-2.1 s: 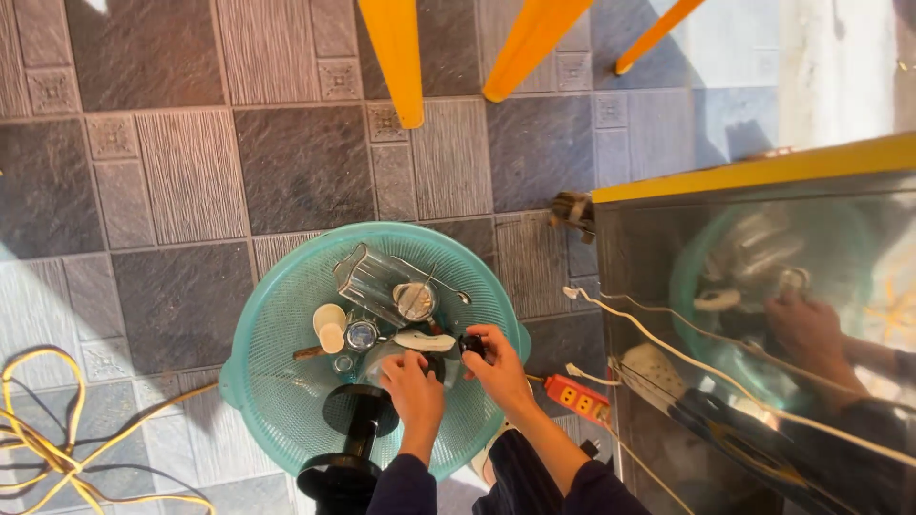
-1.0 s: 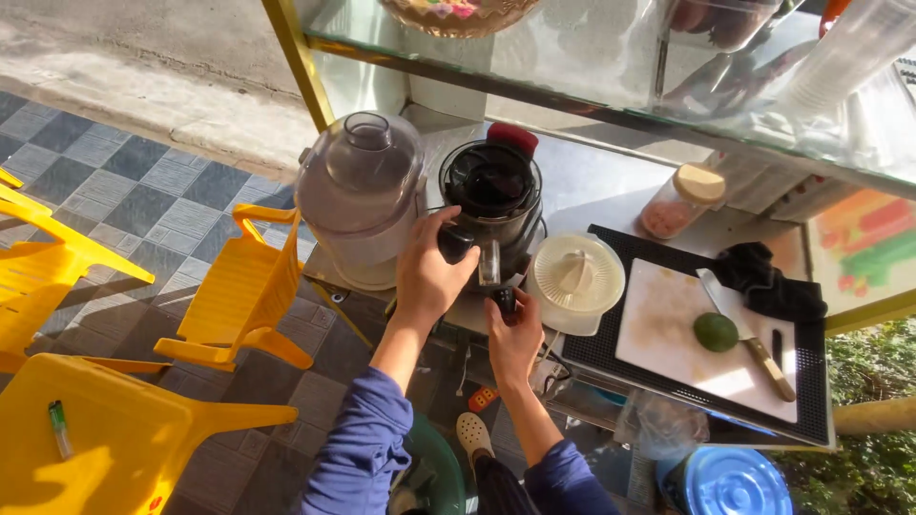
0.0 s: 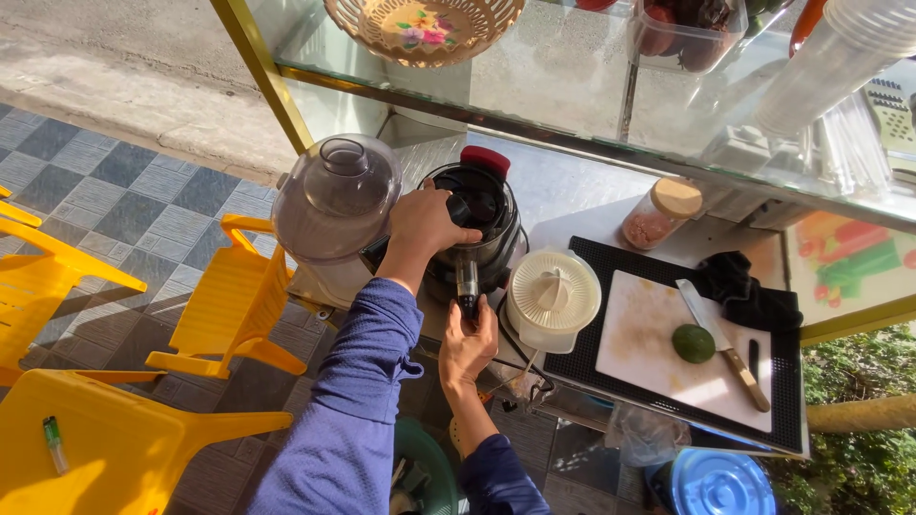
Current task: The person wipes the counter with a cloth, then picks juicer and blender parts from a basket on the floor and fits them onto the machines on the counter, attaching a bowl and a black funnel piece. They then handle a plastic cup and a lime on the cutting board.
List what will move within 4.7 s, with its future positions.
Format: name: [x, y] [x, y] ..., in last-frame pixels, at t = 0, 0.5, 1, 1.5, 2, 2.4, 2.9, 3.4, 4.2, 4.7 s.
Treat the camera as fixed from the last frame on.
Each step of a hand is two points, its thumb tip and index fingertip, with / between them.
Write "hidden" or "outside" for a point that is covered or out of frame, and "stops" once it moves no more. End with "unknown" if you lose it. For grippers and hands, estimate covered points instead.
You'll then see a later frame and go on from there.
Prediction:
small black spout cap: [468, 308] [472, 298] [478, 290] stops
black cylindrical juicer pusher: [457, 210] [451, 217] [331, 310] outside outside outside outside [264, 291] [429, 231] [422, 231]
black juicer funnel hopper: outside outside outside outside outside outside [209, 467] [411, 289] [505, 143] [490, 142]
left hand: [478, 242]/[444, 193] [473, 245]/[440, 206] [343, 266]/[337, 256] outside outside outside outside [285, 284]/[287, 265] [452, 208]/[435, 206] [436, 199]/[426, 210]
right hand: [457, 304]/[480, 295] [451, 294]/[474, 294] [324, 341]/[341, 312] outside outside outside [231, 451]/[229, 438] [414, 329]/[401, 274] [485, 176]/[484, 150] [467, 178]/[476, 147]

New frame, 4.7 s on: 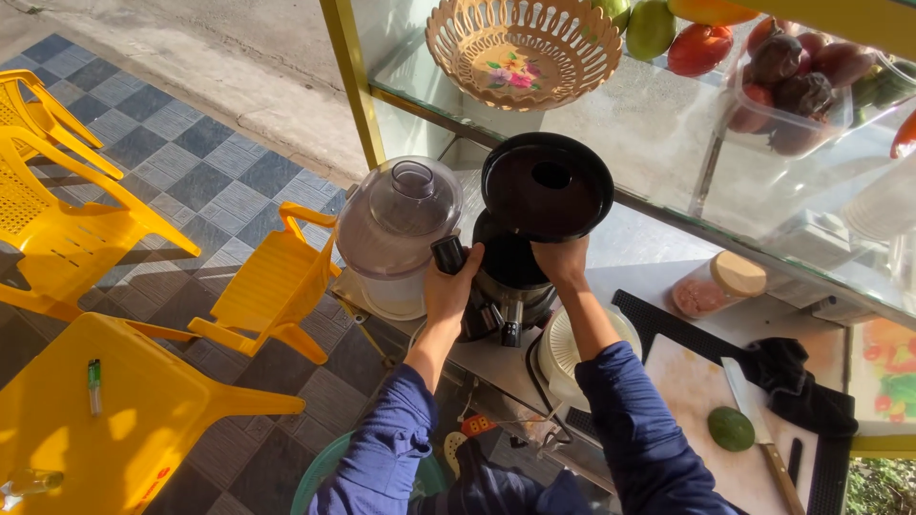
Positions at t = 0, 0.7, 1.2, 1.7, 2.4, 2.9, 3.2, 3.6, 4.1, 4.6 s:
black cylindrical juicer pusher: [462, 282] [500, 330] [478, 329] [528, 149] hidden hidden hidden hidden hidden hidden
black juicer funnel hopper: [544, 196] [541, 193] [537, 190] [519, 215] [519, 215] hidden hidden hidden hidden hidden
white oval lid with a hole: outside outside outside outside outside outside outside [408, 487] [407, 476] [384, 466]
left hand: [481, 252]/[468, 259] [524, 316]/[493, 284] [508, 311]/[494, 291] [461, 143]/[491, 168] [349, 278]/[343, 251] outside outside outside outside outside
right hand: [515, 231]/[530, 201] [527, 224]/[553, 185] [526, 217]/[541, 194] [551, 162]/[633, 95] [379, 263]/[375, 236] [295, 483]/[285, 485] [385, 500]/[379, 500] [409, 486]/[399, 477] [400, 483]/[398, 478] [378, 487]/[378, 468]

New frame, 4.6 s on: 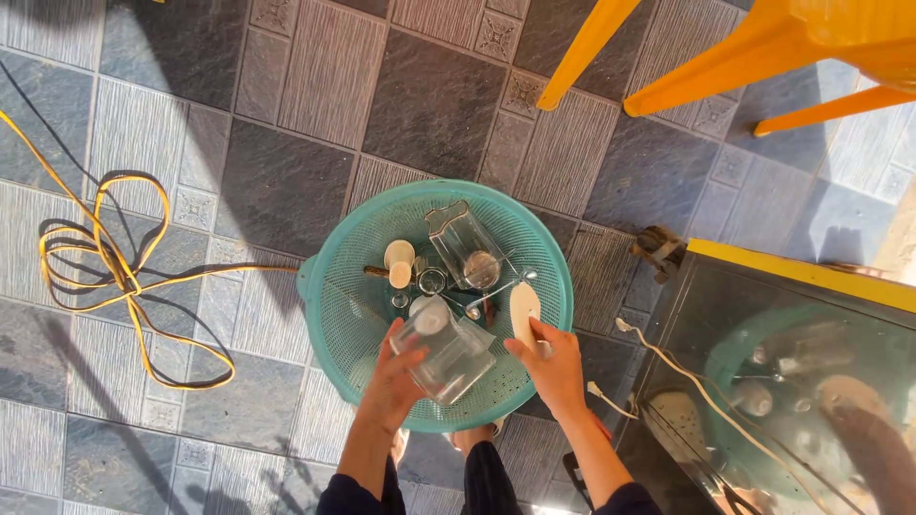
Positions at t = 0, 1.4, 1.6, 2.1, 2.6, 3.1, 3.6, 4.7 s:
clear plastic juicer container: [442, 352] outside [344, 489] [355, 481] [377, 466] [377, 461] [364, 479] hidden
white oval lid with a hole: [525, 315] [449, 449] [440, 450] [444, 442] [454, 433] [437, 449] [410, 480] outside
left hand: [417, 354]/[400, 325] [403, 335]/[451, 336] [418, 334]/[463, 342] [431, 341]/[476, 350] [443, 346]/[482, 354] [445, 348]/[490, 351] [434, 344]/[488, 348] [430, 386]/[483, 325]
right hand: [508, 346]/[529, 320] [520, 445]/[487, 421] [511, 451]/[469, 420] [471, 481]/[469, 401] [473, 456]/[489, 360] [462, 461]/[478, 368] [433, 496]/[466, 427] [636, 408]/[632, 339]

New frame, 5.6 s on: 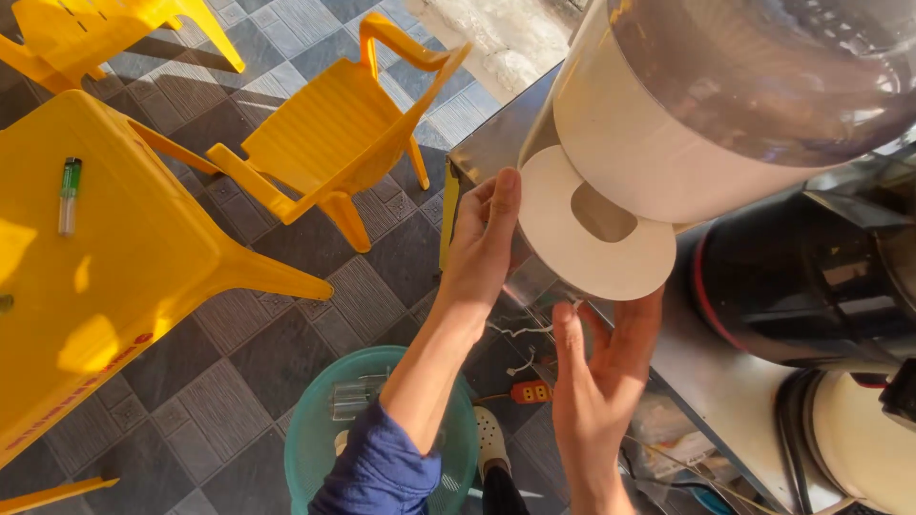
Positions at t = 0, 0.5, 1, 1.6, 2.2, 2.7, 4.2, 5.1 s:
clear plastic juicer container: [544, 250] [649, 248] hidden hidden hidden hidden hidden hidden
white oval lid with a hole: [595, 232] [530, 132] hidden hidden hidden hidden hidden hidden
clear plastic pitcher: [361, 396] [361, 396] [361, 396] [361, 396] [355, 356] [349, 373] [321, 451] [288, 444]
long metal spoon: hidden hidden [401, 403] [401, 403] [401, 403] [391, 393] [345, 442] [292, 430]
cream cylindrical juicer pusher: [342, 442] [342, 442] [342, 442] [342, 442] [342, 442] [342, 442] [342, 442] [301, 388]
left hand: [514, 183]/[541, 196] [598, 135]/[551, 117] [477, 272]/[475, 253] [303, 402]/[301, 393] [314, 373]/[310, 365] [301, 387]/[297, 378] [307, 465]/[282, 466] [269, 463]/[250, 466]
right hand: [553, 312]/[652, 263] [590, 274]/[647, 259] [569, 374]/[594, 355] [393, 357]/[397, 353] [381, 331]/[382, 341] [379, 341]/[378, 351] [341, 451]/[337, 445] [318, 404]/[310, 383]

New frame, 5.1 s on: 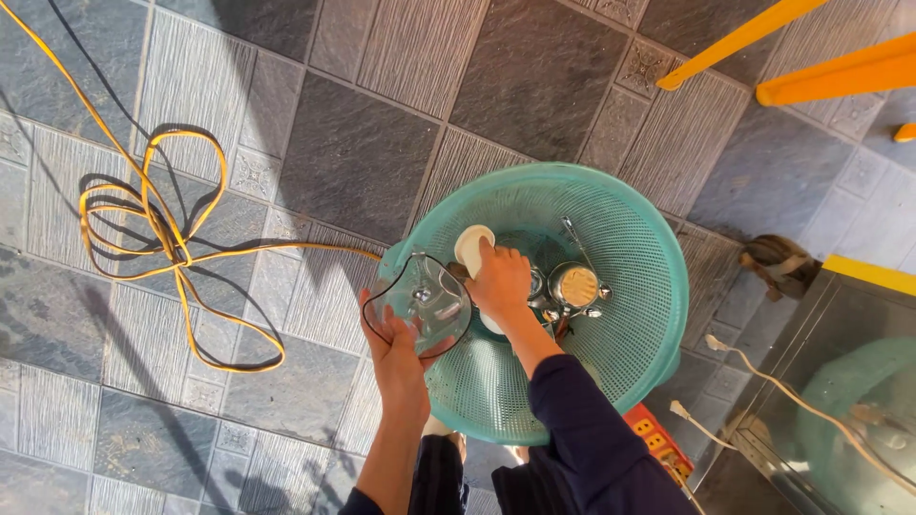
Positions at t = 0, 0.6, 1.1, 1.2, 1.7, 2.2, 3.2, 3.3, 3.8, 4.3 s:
clear plastic pitcher: [418, 308] outside hidden hidden hidden hidden hidden hidden outside hidden
long metal spoon: [421, 286] [535, 366] [873, 508] outside hidden hidden outside outside hidden hidden
cream cylindrical juicer pusher: [474, 248] outside hidden hidden hidden hidden hidden hidden hidden hidden
left hand: [398, 325]/[363, 300] outside unknown
right hand: [470, 282]/[481, 248] outside unknown

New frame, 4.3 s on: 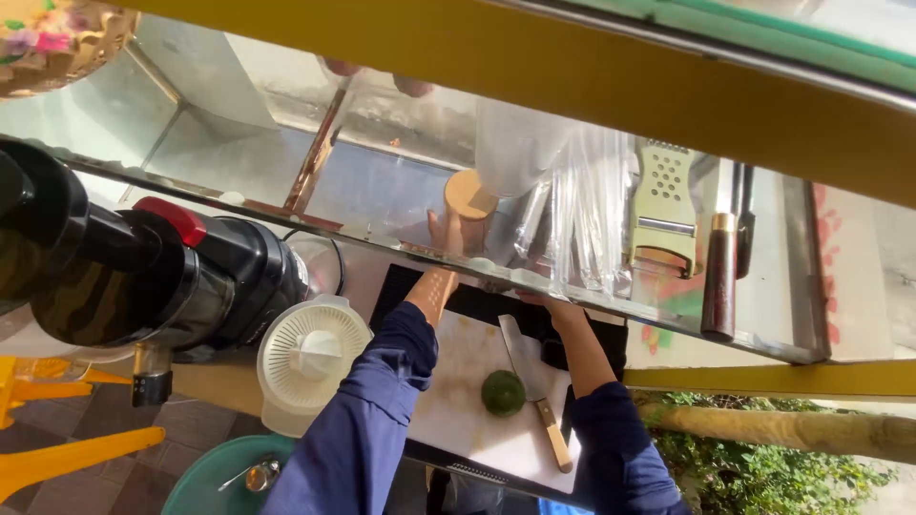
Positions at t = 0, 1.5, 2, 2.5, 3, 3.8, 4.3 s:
jar with wooden lid: [467, 209] hidden hidden hidden [505, 216] stops
knife with dark wooden handle: hidden outside outside outside outside [557, 346] hidden
small clear measuring cup: hidden outside outside outside outside [467, 402] [490, 279]
left hand: [452, 207]/[430, 211] outside outside outside outside [473, 421]/[464, 371] [491, 304]/[474, 266]
right hand: [543, 290]/[541, 274] outside outside/[291, 514] outside outside [555, 378]/[559, 350] [567, 240]/[568, 239]

